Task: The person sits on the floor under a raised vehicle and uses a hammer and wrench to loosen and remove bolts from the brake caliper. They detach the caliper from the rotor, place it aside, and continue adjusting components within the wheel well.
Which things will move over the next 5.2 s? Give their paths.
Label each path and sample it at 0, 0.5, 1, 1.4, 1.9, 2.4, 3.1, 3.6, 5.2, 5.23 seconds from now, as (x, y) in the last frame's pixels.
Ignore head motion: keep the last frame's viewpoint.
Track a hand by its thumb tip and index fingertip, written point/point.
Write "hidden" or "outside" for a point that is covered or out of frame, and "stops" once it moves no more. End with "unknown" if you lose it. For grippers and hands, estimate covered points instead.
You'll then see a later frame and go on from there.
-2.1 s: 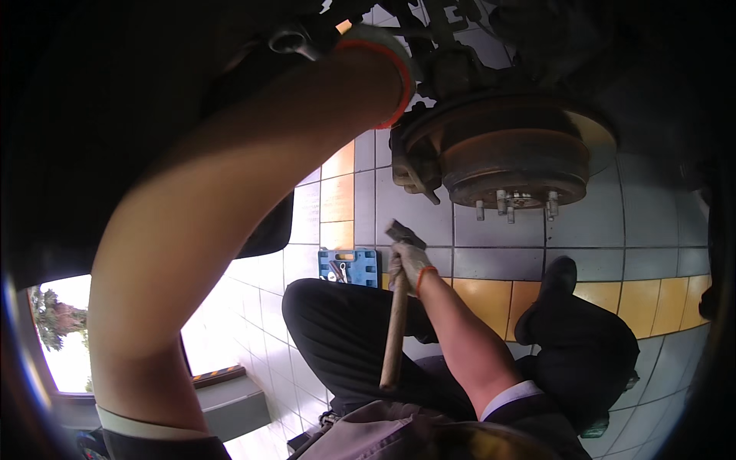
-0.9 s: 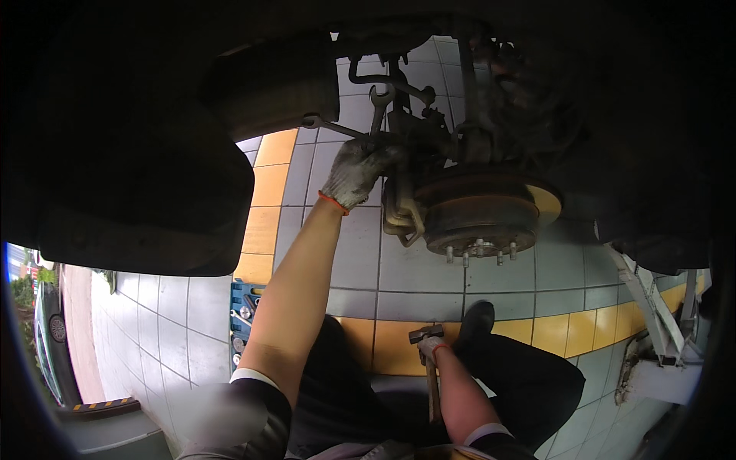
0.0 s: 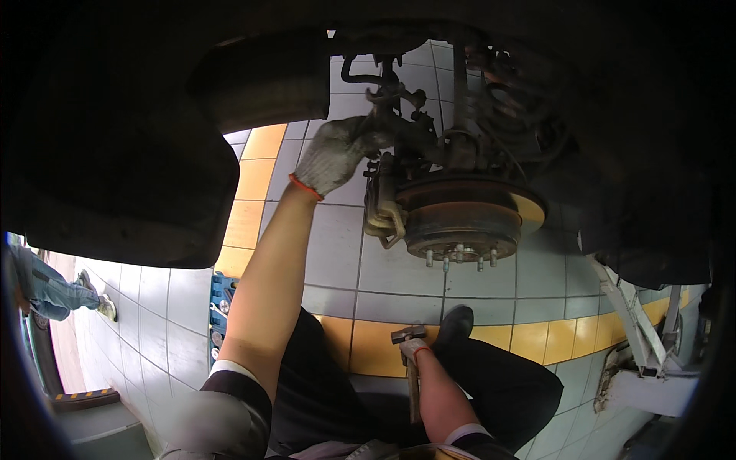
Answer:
wooden-handled hammer: (412, 368) (429, 359) (468, 375) (504, 262) hidden hidden hidden (487, 254) (484, 359) (485, 359)
large combination wrench: (374, 127) (401, 126) (386, 144) (396, 150) (417, 145) hidden hidden (405, 152) (383, 142) (383, 141)
slim combination wrench: (389, 118) (421, 117) (429, 127) (442, 123) (444, 137) (444, 141) (443, 148) hidden (421, 133) (421, 133)
left hand: (383, 133)/(383, 130) (421, 139)/(406, 140) (399, 153)/(395, 155) (408, 161)/(406, 149) (416, 159)/(428, 156) (410, 146)/(416, 145) (409, 161)/(412, 145) (406, 168)/(408, 155) (394, 152)/(394, 144) (395, 153)/(394, 144)
right hand: (400, 345)/(400, 351) (405, 333)/(412, 335) (440, 341)/(446, 336) (480, 266)/(498, 175) (373, 140)/(373, 102) (313, 102)/(341, 74) (452, 100)/(489, 85) (447, 264)/(502, 234) (444, 366)/(445, 354) (444, 366)/(444, 354)

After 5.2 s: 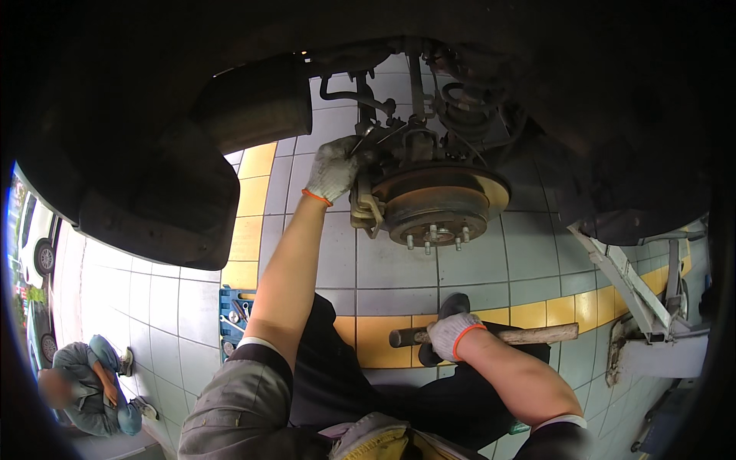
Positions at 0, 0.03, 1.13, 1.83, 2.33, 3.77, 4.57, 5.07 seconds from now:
wooden-handled hammer: (477, 336) (477, 336) (477, 338) (476, 335) (470, 317) (299, 285) (322, 276) (393, 347)
large combination wrench: (357, 146) (356, 146) (334, 183) (339, 192) (343, 197) hidden hidden (342, 184)
slim combination wrench: (389, 135) (388, 134) (352, 134) (337, 135) (338, 135) (356, 136) (362, 136) (363, 137)
left hand: (367, 154)/(366, 147) (367, 154)/(367, 147) (347, 160)/(358, 148) (354, 149)/(354, 144) (359, 166)/(367, 153) (379, 168)/(382, 157) (378, 167)/(378, 148) (342, 159)/(341, 143)
right hand: (439, 345)/(439, 335) (439, 345)/(439, 335) (436, 342)/(436, 336) (437, 343)/(436, 338) (433, 315)/(445, 306) (266, 194)/(270, 215) (283, 189)/(280, 209) (351, 322)/(360, 326)

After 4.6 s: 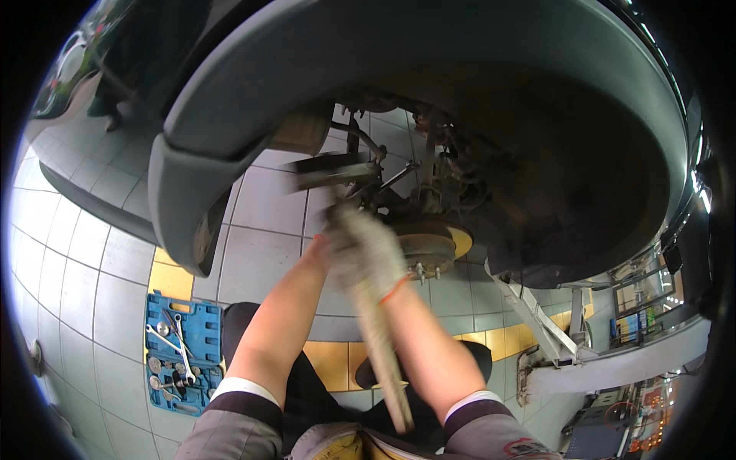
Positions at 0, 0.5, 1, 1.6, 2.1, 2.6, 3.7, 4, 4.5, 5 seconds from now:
wooden-handled hammer: (367, 297) (402, 359) (387, 381) (384, 393) (382, 391) (383, 387) (384, 385) (382, 390) (385, 387) (378, 388)
large combination wrench: hidden (337, 212) (320, 217) (305, 164) (295, 199) (302, 194) (315, 163) (312, 175) (312, 188) (321, 169)
left hand: (373, 205)/(376, 188) (346, 190)/(344, 174) (320, 226)/(312, 223) (334, 196)/(328, 194) (336, 209)/(329, 209) (340, 212)/(332, 208) (345, 199)/(340, 193) (336, 195)/(327, 195) (337, 200)/(329, 200) (344, 193)/(338, 190)
right hand: (335, 210)/(328, 228) (365, 339)/(366, 344) (354, 362)/(358, 366) (350, 377)/(356, 382) (349, 378)/(357, 380) (347, 376)/(356, 377) (349, 364)/(357, 369) (347, 371)/(355, 375) (349, 368)/(357, 371) (341, 369)/(347, 374)

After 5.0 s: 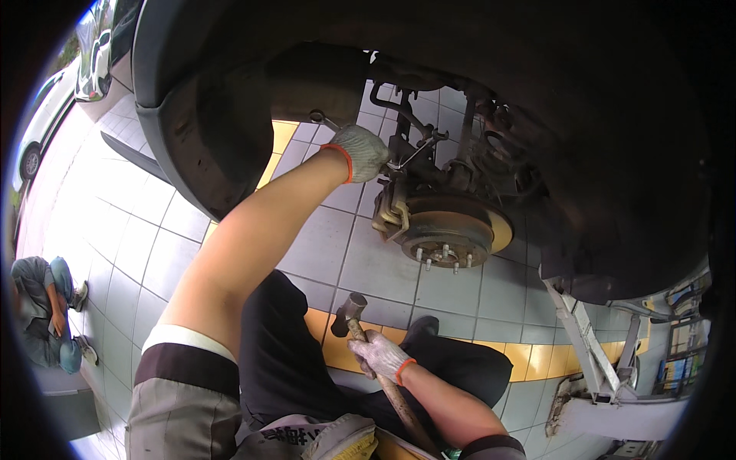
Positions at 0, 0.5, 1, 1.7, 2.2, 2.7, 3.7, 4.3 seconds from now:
wooden-handled hammer: (383, 373) (391, 377) (385, 380) (384, 382) (380, 380) (376, 383) stops
large combination wrench: (354, 140) (344, 160) (350, 132) (370, 134) (365, 135) (371, 137) (384, 141) (354, 163)
slim combination wrench: (416, 153) (416, 153) (416, 153) (416, 152) (413, 153) (398, 153) (412, 134) (355, 160)
left hand: (376, 165)/(373, 162) (365, 170)/(362, 167) (358, 151)/(359, 148) (383, 155)/(379, 156) (376, 156)/(374, 154) (363, 118)/(357, 118) (397, 147)/(399, 142) (373, 158)/(378, 153)

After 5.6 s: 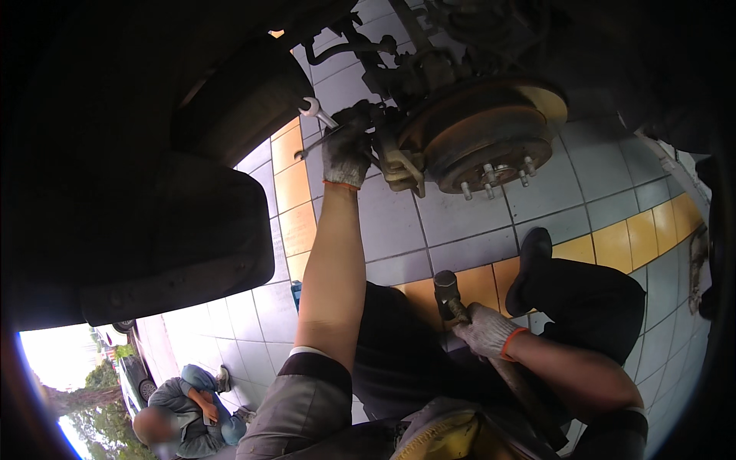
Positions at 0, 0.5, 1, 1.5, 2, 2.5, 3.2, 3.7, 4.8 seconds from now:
wooden-handled hammer: (495, 354) (493, 354) (493, 353) (494, 355) (493, 353) (488, 351) (461, 311) (383, 258) (385, 271)
large combination wrench: (348, 138) (345, 142) (351, 149) (362, 162) (365, 163) (360, 197) (366, 88) (374, 106) (362, 122)
slim combination wrench: (331, 135) (334, 138) (335, 139) (347, 135) (354, 133) (355, 132) (324, 143) stops
left hand: (356, 120)/(357, 104) (348, 127)/(348, 109) (335, 125)/(343, 110) (339, 121)/(348, 118) (339, 123)/(343, 125) (339, 144)/(355, 145) (386, 99)/(371, 99) (370, 125)/(387, 110) (369, 134)/(380, 109)
right hand: (457, 332)/(462, 330) (454, 327)/(468, 330) (454, 328)/(469, 332) (455, 333)/(468, 329) (455, 329)/(470, 326) (450, 332)/(465, 322) (432, 259)/(438, 271) (368, 193)/(362, 208) (381, 213)/(372, 222)

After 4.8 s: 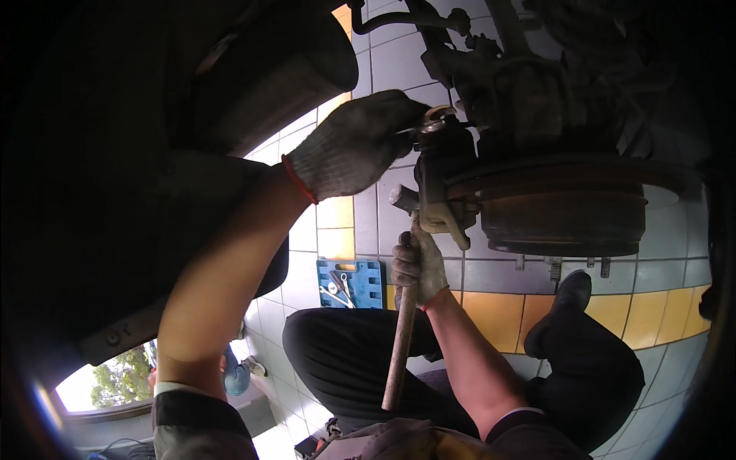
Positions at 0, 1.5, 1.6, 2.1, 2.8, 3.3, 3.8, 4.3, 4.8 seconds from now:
wooden-handled hammer: (407, 293) (390, 302) (399, 301) (447, 307) (501, 324) (492, 325) (486, 321) (485, 324) (471, 320)
large combination wrench: (408, 129) hidden hidden (406, 111) (257, 87) outside outside (317, 69) (312, 53)
left hand: (415, 145)/(435, 116) (448, 129)/(449, 123) (447, 127)/(449, 123) (423, 116)/(422, 104) (342, 129)/(329, 121) (463, 82)/(462, 71) (368, 85)/(357, 81) (393, 118)/(389, 118) (400, 132)/(395, 117)
right hand: (419, 225)/(406, 237) (386, 227)/(382, 254) (394, 224)/(392, 251) (442, 256)/(445, 270) (487, 295)/(488, 300) (483, 293)/(483, 297) (480, 291)/(482, 294) (482, 293)/(482, 295) (471, 279)/(471, 286)

